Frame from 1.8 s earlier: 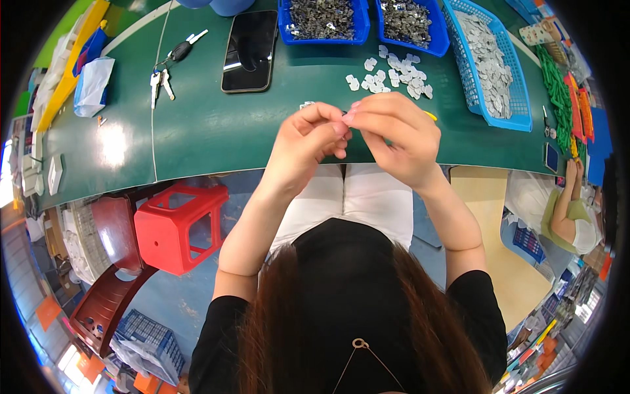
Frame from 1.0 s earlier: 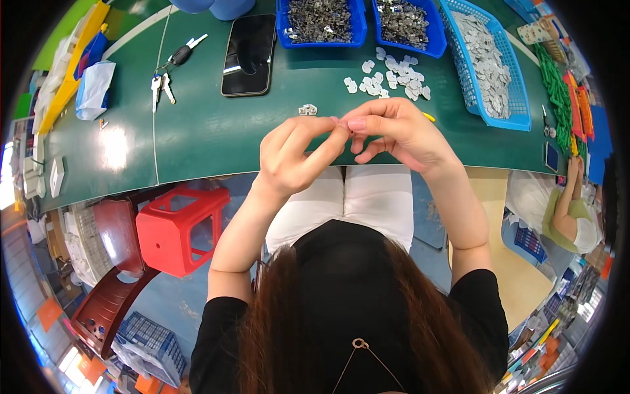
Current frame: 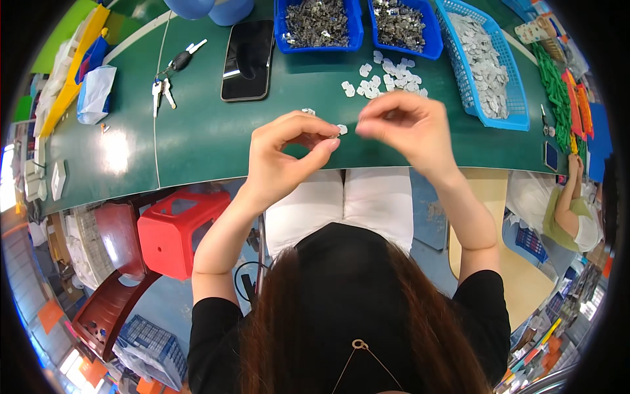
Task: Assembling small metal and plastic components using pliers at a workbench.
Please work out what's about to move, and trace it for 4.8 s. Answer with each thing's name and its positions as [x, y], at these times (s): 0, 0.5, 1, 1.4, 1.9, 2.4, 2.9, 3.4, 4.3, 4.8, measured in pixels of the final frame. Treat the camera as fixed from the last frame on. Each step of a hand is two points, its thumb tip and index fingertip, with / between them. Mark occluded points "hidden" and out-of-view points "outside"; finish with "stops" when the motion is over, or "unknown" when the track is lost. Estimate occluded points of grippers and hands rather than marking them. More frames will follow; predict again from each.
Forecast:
small flat silver plate: [342, 129] [342, 129] [342, 129] [341, 129] [346, 137] [348, 142] [349, 148] [348, 146] [355, 161] [357, 168]
small metal spring clip: [336, 137] [333, 123] [346, 163] [357, 154] [369, 143] [360, 148] [358, 155] [357, 148] [361, 162] [361, 170]
left hand: [332, 144]/[336, 132] [327, 128]/[329, 114] [343, 156]/[338, 135] [337, 148]/[333, 130] [341, 145]/[338, 137] [345, 153]/[342, 142] [343, 159]/[341, 148] [345, 160]/[341, 151] [350, 171]/[349, 158] [349, 180]/[347, 167]
right hand: [368, 124]/[367, 114] [352, 135]/[349, 114] [353, 170]/[345, 154] [363, 158]/[363, 148] [370, 148]/[367, 136] [364, 154]/[362, 141] [360, 163]/[359, 147] [360, 154]/[358, 142] [360, 168]/[364, 156] [362, 178]/[365, 161]

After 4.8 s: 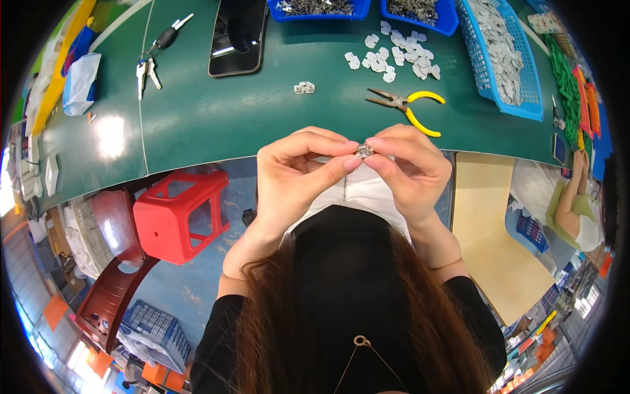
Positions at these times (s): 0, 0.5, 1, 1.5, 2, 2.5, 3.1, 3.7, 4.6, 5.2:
small flat silver plate: [363, 151] [361, 153] [362, 155] [364, 155] [358, 160] [353, 153] [351, 157] [343, 160] [345, 159] [346, 155]
left hand: [353, 164]/[351, 148] [351, 165]/[349, 149] [350, 167]/[350, 152] [352, 167]/[353, 152] [348, 169]/[355, 149] [341, 159]/[346, 153] [342, 162]/[346, 155] [336, 162]/[338, 155] stops
right hand: [368, 161]/[371, 142] [366, 165]/[368, 149] [367, 169]/[368, 148] [372, 167]/[368, 147] [374, 163]/[369, 142] [371, 163]/[366, 144] [366, 166]/[363, 147] [358, 168]/[355, 146] [354, 166]/[350, 150] [354, 162]/[352, 148]

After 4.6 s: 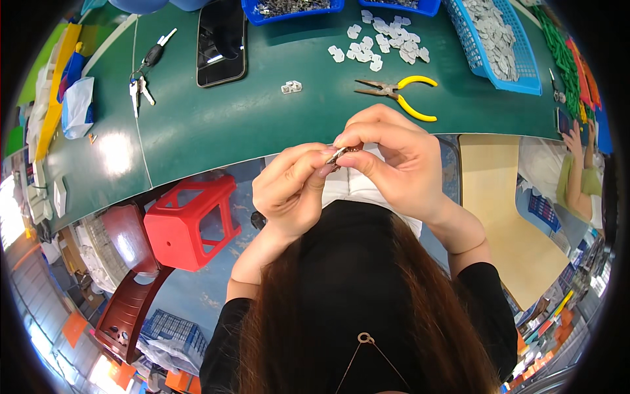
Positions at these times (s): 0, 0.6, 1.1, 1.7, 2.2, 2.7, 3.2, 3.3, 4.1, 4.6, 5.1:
yellow-handled needle-nose pliers: [393, 92] [393, 92] [393, 92] [393, 92] [393, 92] [393, 92] [393, 92] [393, 92] [401, 88] [397, 147] [384, 144]
small flat silver plate: [336, 155] [337, 150] [338, 143] [340, 138] [345, 136] [349, 134] [351, 137] [351, 137] [327, 155] [318, 144] [319, 144]
small metal spring clip: [346, 151] [346, 147] [346, 145] [347, 141] [351, 139] [354, 137] [356, 141] [356, 141] [327, 157] [317, 149] hidden
left hand: [329, 160]/[330, 153] [329, 159]/[329, 148] [334, 150]/[333, 140] [331, 144]/[335, 139] [338, 141]/[339, 134] [344, 136]/[342, 133] [346, 141]/[340, 141] [346, 141]/[340, 141] [318, 154]/[308, 155] [308, 145]/[300, 149] unknown
right hand: [345, 161]/[339, 145] [346, 156]/[342, 143] [352, 150]/[344, 131] [351, 145]/[351, 125] [355, 142]/[357, 127] [359, 143]/[358, 129] unknown

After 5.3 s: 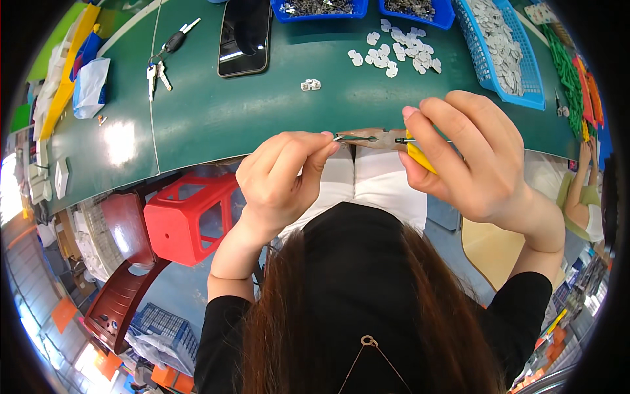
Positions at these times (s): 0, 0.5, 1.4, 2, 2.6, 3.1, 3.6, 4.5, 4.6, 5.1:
yellow-handled needle-nose pliers: [401, 140] [399, 143] [399, 141] [396, 143] [394, 145] [389, 148] [386, 148] [407, 144] [408, 144] [398, 151]
small flat silver plate: [338, 138] [338, 139] [339, 138] [339, 139] [341, 139] [342, 144] [347, 149] [348, 144] [351, 144] [350, 151]
left hand: [330, 140]/[321, 140] [329, 141]/[322, 143] [330, 138]/[324, 140] [328, 140]/[324, 142] [330, 141]/[326, 144] [331, 144]/[327, 145] [336, 152]/[336, 150] [335, 149]/[334, 148] [337, 150]/[337, 147] [340, 152]/[338, 149]
right hand: [418, 147]/[419, 115] [420, 148]/[421, 120] [423, 141]/[425, 112] [422, 148]/[422, 116] [427, 155]/[421, 124] [415, 148]/[412, 125] [431, 157]/[416, 132] [449, 157]/[430, 119] [448, 158]/[430, 120] [429, 159]/[419, 132]

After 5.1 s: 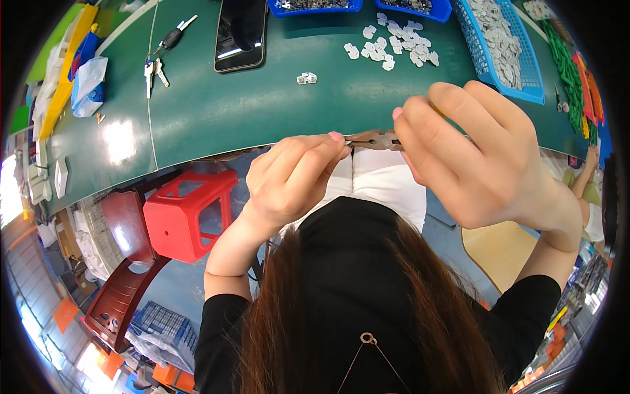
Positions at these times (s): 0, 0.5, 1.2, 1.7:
yellow-handled needle-nose pliers: [394, 141] [397, 142] [399, 90] [397, 85]
small flat silver plate: [346, 143] [341, 152] [329, 117] [351, 108]
small metal spring clip: hidden [337, 156] [327, 118] [352, 110]
left hand: [337, 144]/[334, 141] [329, 160]/[335, 145] [310, 114]/[319, 108] [335, 111]/[340, 101]
right hand: [427, 151]/[415, 122] [430, 149]/[420, 120] [408, 101]/[408, 81] [359, 120]/[364, 100]

